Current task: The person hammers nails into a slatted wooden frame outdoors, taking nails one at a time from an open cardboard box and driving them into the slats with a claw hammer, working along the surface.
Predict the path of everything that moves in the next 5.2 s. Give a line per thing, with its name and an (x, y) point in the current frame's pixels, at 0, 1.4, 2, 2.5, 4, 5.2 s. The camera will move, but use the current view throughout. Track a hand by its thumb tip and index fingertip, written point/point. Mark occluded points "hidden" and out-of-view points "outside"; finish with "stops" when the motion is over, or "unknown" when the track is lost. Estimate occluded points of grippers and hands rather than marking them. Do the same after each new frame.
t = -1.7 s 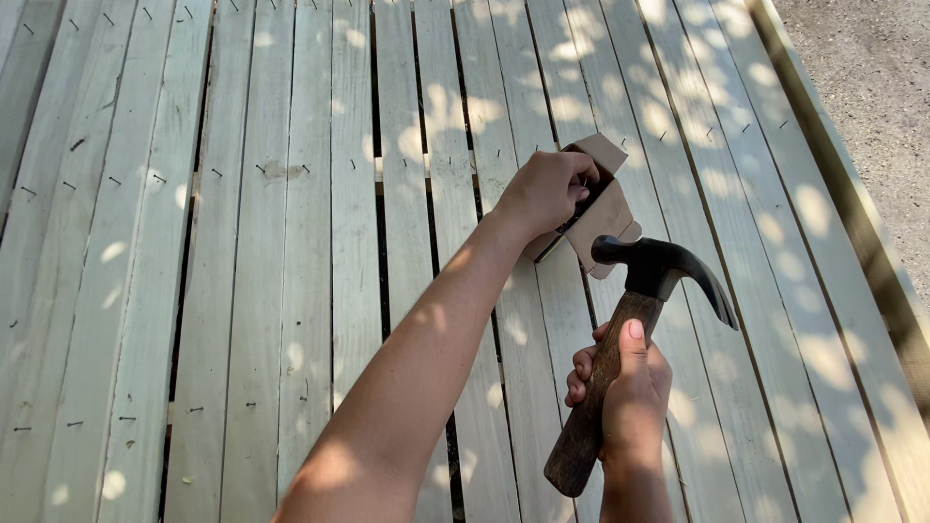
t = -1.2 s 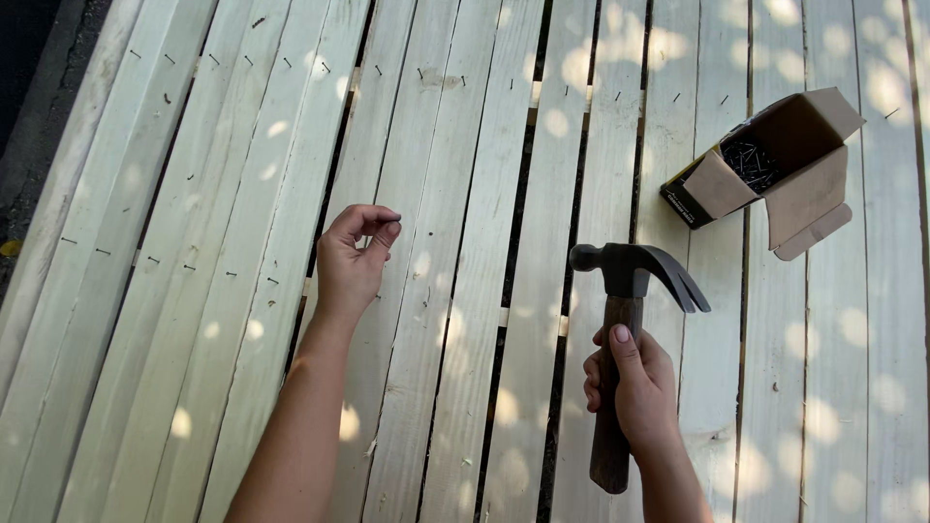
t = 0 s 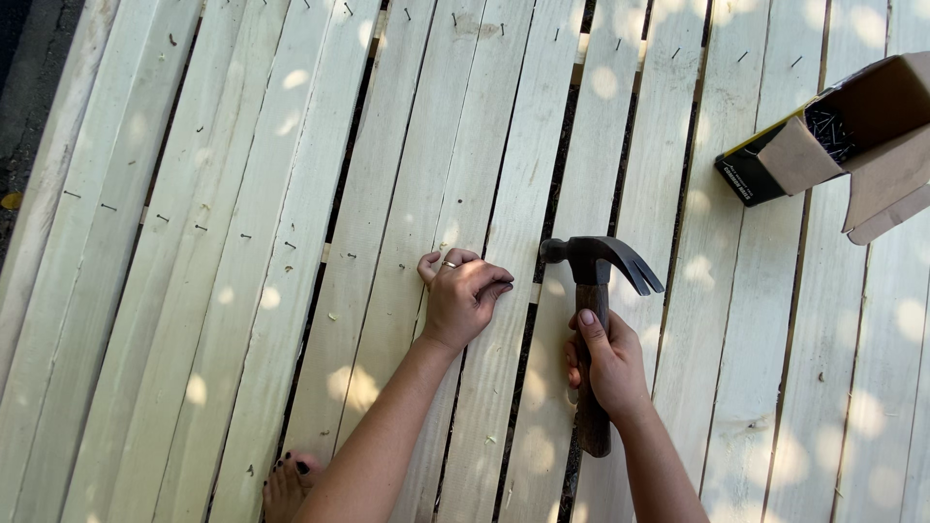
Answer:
claw hammer: (591, 298) (539, 338) outside (925, 311) (771, 301) (670, 311)
small dark nail: (507, 283) hidden (522, 296) stops
small dark nail: hidden hidden hidden hidden (681, 308) (559, 309)
left hand: (508, 283)/(506, 284) (458, 272)/(470, 224) (869, 141)/(897, 134) (797, 153)/(804, 148) (669, 280)/(649, 280) (557, 309)/(558, 304)
right hand: (587, 310)/(574, 329) (523, 342)/(537, 363) outside/(850, 323) outside/(845, 330) (688, 316)/(718, 310) (625, 336)/(641, 333)

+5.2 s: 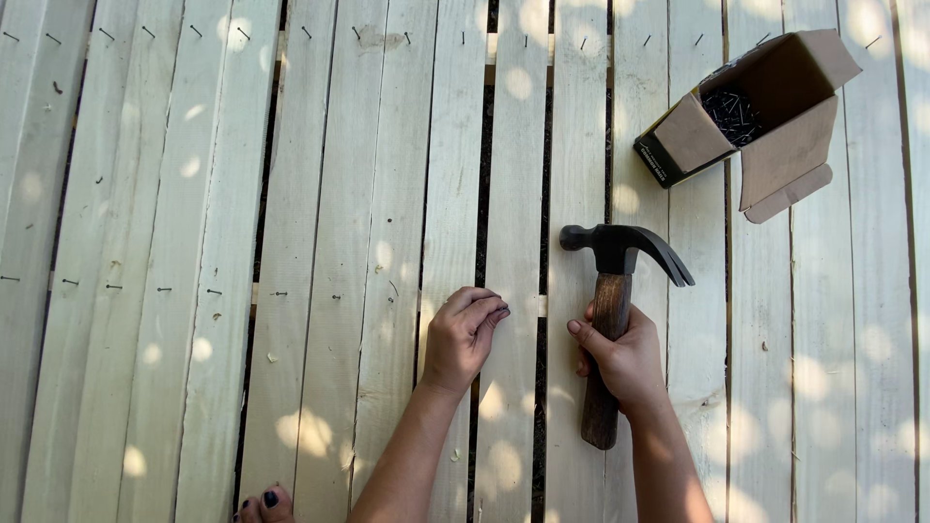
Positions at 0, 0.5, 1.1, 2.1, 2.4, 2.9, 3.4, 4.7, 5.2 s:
claw hammer: (612, 293) (607, 295) (576, 357) (876, 303) (869, 290) (801, 303) (653, 330) (661, 361) (662, 388)
small dark nail: hidden hidden hidden hidden hidden (718, 90) (571, 298) (569, 312) (573, 313)
left hand: (502, 308)/(502, 303) (504, 308)/(503, 302) (507, 301)/(505, 299) (733, 102)/(751, 104) (709, 131)/(719, 120) (698, 99)/(696, 92) (576, 304)/(581, 296) (572, 314)/(580, 268) (520, 280)/(542, 240)
right hand: (572, 324)/(588, 318) (567, 328)/(583, 325) (567, 352)/(573, 378) (802, 294)/(792, 302) (799, 290)/(792, 300) (742, 307)/(743, 312) (621, 347)/(625, 355) (646, 378)/(645, 401) (633, 392)/(628, 409)

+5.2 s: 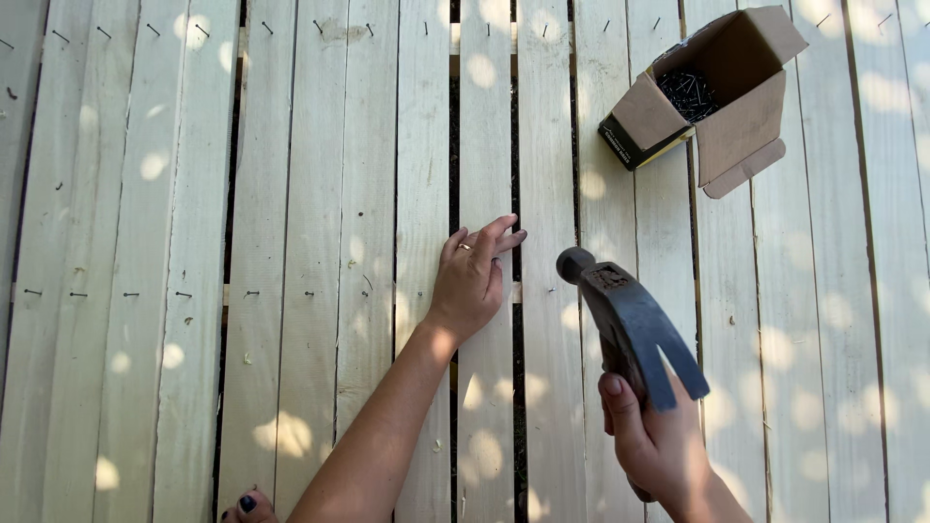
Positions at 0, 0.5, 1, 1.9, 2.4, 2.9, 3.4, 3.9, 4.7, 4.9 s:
claw hammer: (632, 356) (598, 344) outside (833, 156) (705, 256) (679, 276) (679, 277) (696, 320) (724, 312) (667, 328)
open cardboard box of nails: (703, 102) (703, 102) (705, 89) (723, 84) stops
small dark nail: hidden hidden hidden hidden (588, 234) (611, 268) (620, 271) stops
left hand: (494, 264)/(512, 222) (488, 257)/(520, 218) (650, 89)/(662, 69) (674, 81)/(679, 75) (570, 236)/(572, 226) (591, 274)/(591, 271) (596, 281)/(602, 278) (596, 285)/(591, 252) (547, 284)/(561, 236) (549, 275)/(562, 228)
right hand: (603, 361)/(602, 379) (583, 345)/(595, 375) outside (780, 208)/(782, 196) (685, 296)/(684, 283) (663, 312)/(662, 301) (661, 309)/(662, 298) (693, 338)/(691, 352) (724, 325)/(704, 350) (663, 338)/(663, 362)

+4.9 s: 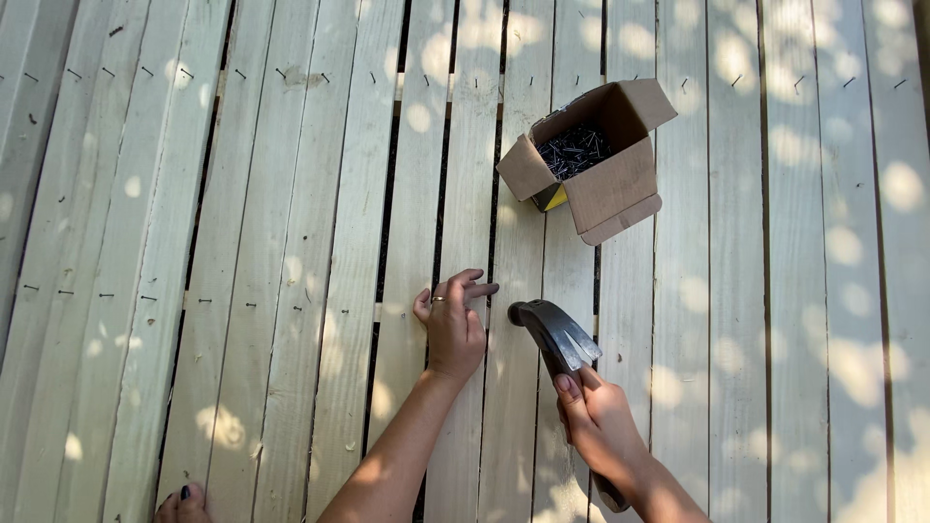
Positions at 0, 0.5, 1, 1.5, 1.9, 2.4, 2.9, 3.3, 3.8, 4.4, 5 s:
claw hammer: (568, 370) (696, 279) (660, 285) (663, 302) (651, 329) (630, 333) (628, 336) (628, 337) (646, 365) (623, 388) (672, 315)
small dark nail: hidden hidden hidden (628, 267) (561, 335) (508, 296) (559, 323) (559, 322) (566, 324) (570, 326) hidden
left hand: (466, 313)/(478, 270) (570, 146)/(579, 144) (579, 136)/(578, 139) (625, 262)/(623, 263) (558, 336)/(563, 328) (512, 297)/(515, 289) (560, 321)/(558, 321) (558, 320)/(559, 322) (563, 323)/(558, 297) (525, 311)/(526, 294) (557, 142)/(566, 143)
right hand: (561, 380)/(563, 402) (706, 295)/(660, 304) (666, 287)/(633, 310) (670, 307)/(635, 332) (660, 335)/(627, 356) (631, 341)/(613, 358) (632, 347)/(612, 363) (633, 348)/(611, 363) (642, 377)/(635, 400) (617, 402)/(611, 405) (681, 326)/(644, 340)

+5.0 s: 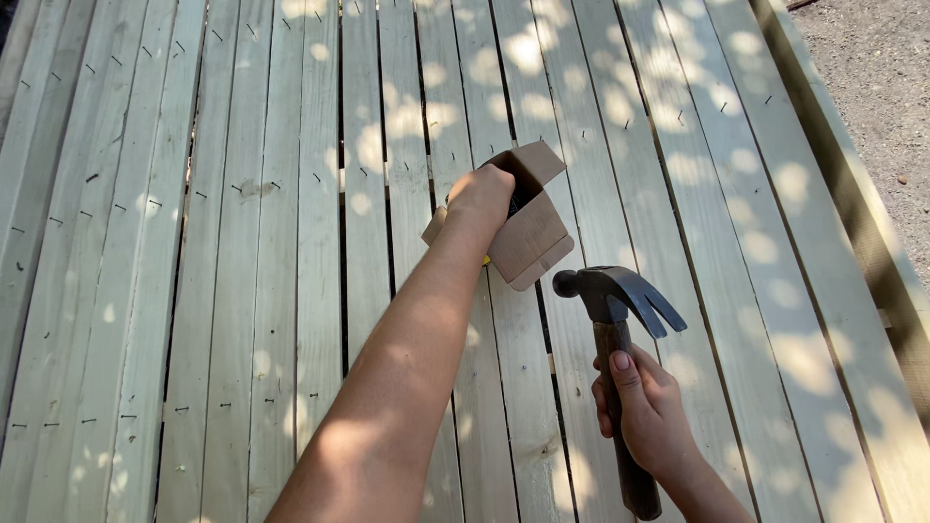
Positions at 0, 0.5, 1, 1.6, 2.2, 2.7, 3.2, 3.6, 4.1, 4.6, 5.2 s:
claw hammer: (612, 340) (615, 358) (647, 372) (651, 380) (646, 379) (639, 422) (658, 399) (629, 425) (640, 396) (690, 386) (696, 393)
small dark nail: hidden hidden (548, 336) (571, 363) (572, 369) (578, 366) (583, 366) hidden hidden hidden hidden
left hand: (487, 200)/(497, 199) (512, 181)/(516, 175) (553, 338)/(557, 327) (574, 367)/(573, 360) (575, 371)/(571, 341) (580, 373)/(574, 336) (523, 346)/(547, 333) (476, 208)/(489, 203) (477, 211)/(498, 207) (510, 192)/(511, 185) (622, 352)/(621, 345)
right hand: (619, 349)/(596, 368) (620, 364)/(601, 388) (652, 378)/(629, 396) (659, 389)/(630, 404) (647, 387)/(628, 406) (634, 432)/(635, 459) (661, 410)/(642, 431) (628, 430)/(622, 462) (641, 406)/(621, 429) (699, 398)/(667, 416) (705, 399)/(671, 413)

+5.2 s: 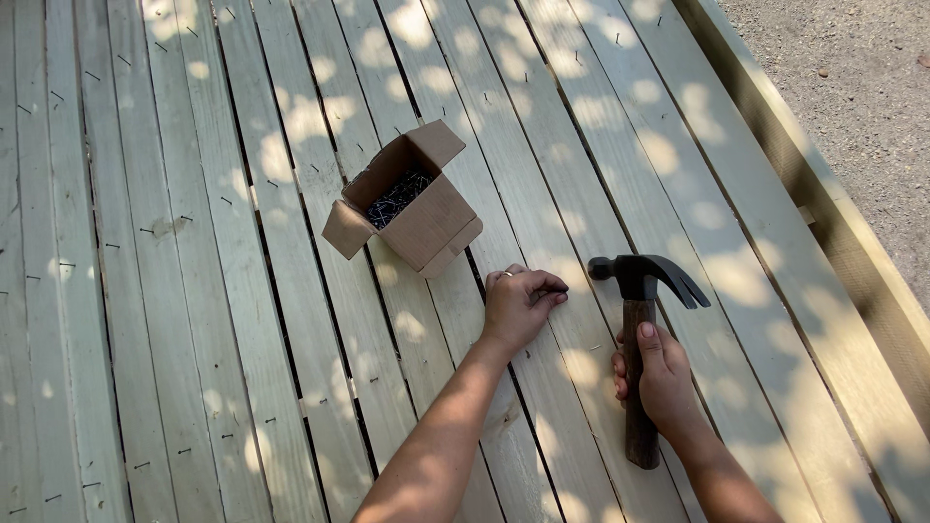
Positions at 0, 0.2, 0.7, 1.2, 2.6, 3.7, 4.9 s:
claw hammer: (639, 318) (639, 317) (640, 309) (643, 306) (651, 326) stops
small dark nail: (561, 293) (559, 293) (557, 281) (557, 280) (558, 302) (569, 309) (576, 322)
left hand: (564, 296)/(562, 289) (562, 294)/(559, 289) (561, 284)/(557, 281) (559, 285)/(557, 280) (556, 306)/(560, 298) (567, 314)/(566, 310) (577, 325)/(574, 321)
right hand: (647, 322)/(622, 343) (648, 322)/(620, 341) (632, 318)/(624, 329) (625, 322)/(628, 330) (633, 340)/(632, 351) stops

